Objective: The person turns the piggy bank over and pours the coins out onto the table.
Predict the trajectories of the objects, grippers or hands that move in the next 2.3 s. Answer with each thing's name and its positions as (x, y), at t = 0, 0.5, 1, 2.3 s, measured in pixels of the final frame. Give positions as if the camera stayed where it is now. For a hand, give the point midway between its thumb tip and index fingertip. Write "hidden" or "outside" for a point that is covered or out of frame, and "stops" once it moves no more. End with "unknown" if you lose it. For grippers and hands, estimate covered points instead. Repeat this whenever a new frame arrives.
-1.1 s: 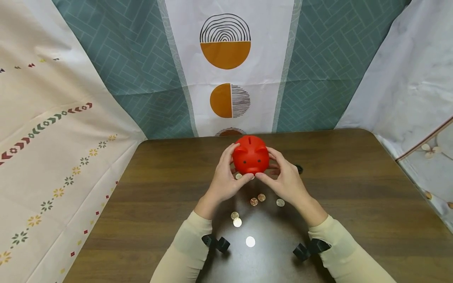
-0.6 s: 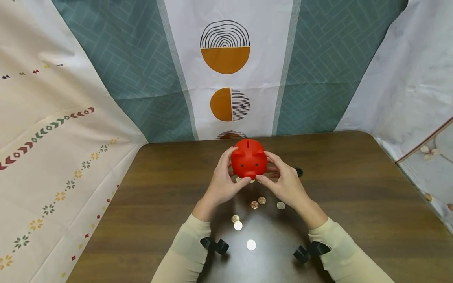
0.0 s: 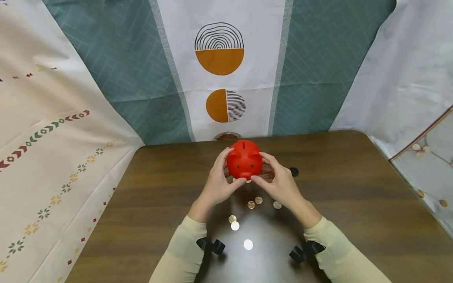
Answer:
red piggy bank: (244, 160) (236, 172) (220, 179) (204, 165)
left hand: (238, 164) (229, 175) (212, 184) (196, 169)
right hand: (253, 166) (243, 177) (226, 183) (208, 167)

